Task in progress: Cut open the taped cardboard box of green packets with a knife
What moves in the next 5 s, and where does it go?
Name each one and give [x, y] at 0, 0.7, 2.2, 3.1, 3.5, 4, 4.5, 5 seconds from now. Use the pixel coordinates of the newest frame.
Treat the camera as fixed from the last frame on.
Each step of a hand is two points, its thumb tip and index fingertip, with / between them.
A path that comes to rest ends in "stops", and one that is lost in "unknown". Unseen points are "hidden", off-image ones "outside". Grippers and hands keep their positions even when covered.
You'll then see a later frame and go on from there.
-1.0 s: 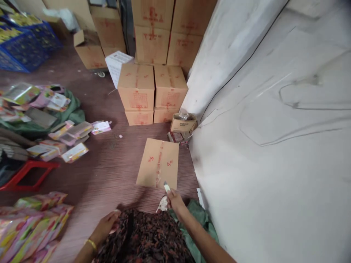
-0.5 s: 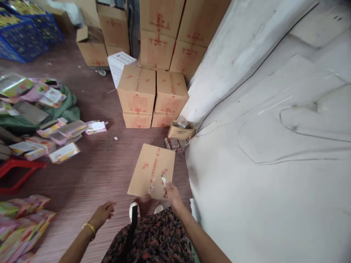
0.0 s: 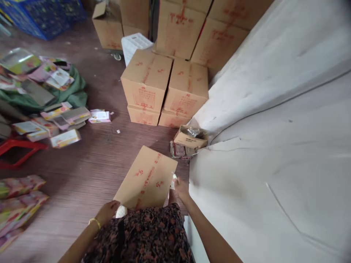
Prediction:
taped cardboard box of green packets: [147, 180] [152, 178] [155, 175] [151, 182] stops
small pale utility knife: [175, 178] hidden [178, 166] [154, 203] [138, 227] [142, 226] [145, 221] [145, 218]
left hand: [121, 203]/[122, 207] [155, 156]/[157, 152] [158, 154]/[160, 153] unknown

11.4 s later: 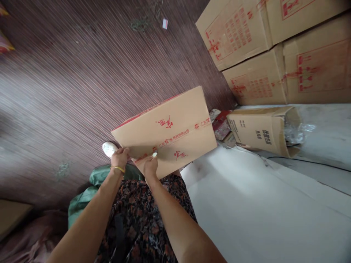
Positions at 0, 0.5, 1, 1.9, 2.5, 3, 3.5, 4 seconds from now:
small pale utility knife: [154, 156] hidden hidden [193, 122] [166, 136] [166, 145] hidden hidden

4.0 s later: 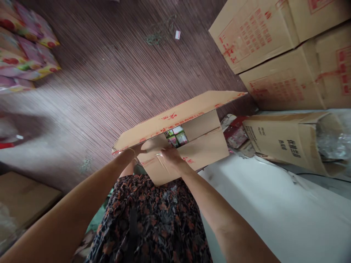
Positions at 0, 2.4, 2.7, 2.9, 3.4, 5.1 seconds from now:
taped cardboard box of green packets: [175, 139] [178, 138] [177, 138] [178, 138] [175, 139] [187, 148]
small pale utility knife: hidden hidden hidden hidden [172, 160] [201, 179]
right hand: [163, 154]/[162, 154] [172, 149]/[170, 148] [171, 151]/[170, 153] [172, 153]/[170, 153] [175, 163]/[174, 163] [206, 182]/[204, 183]

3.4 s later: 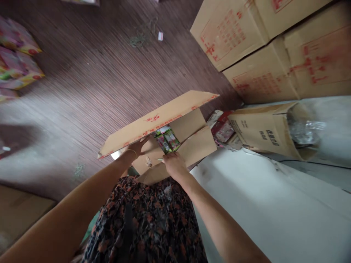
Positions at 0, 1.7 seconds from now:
taped cardboard box of green packets: [163, 139] [175, 147]
small pale utility knife: [161, 160] [189, 176]
left hand: [143, 153]/[149, 136] [165, 156]/[166, 149]
right hand: [164, 162]/[163, 162] [193, 178]/[191, 180]

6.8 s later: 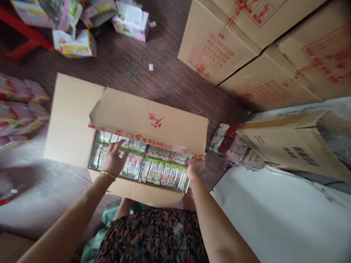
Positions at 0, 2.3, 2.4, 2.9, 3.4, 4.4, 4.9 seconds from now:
taped cardboard box of green packets: [144, 150] [150, 148] [149, 149] [141, 142] [67, 152] [15, 188] [4, 173]
small pale utility knife: hidden hidden hidden hidden [52, 129] [17, 159] [20, 160]
left hand: [125, 148]/[122, 141] [85, 136]/[92, 141] [79, 133]/[87, 141] [72, 140]/[84, 149] unknown

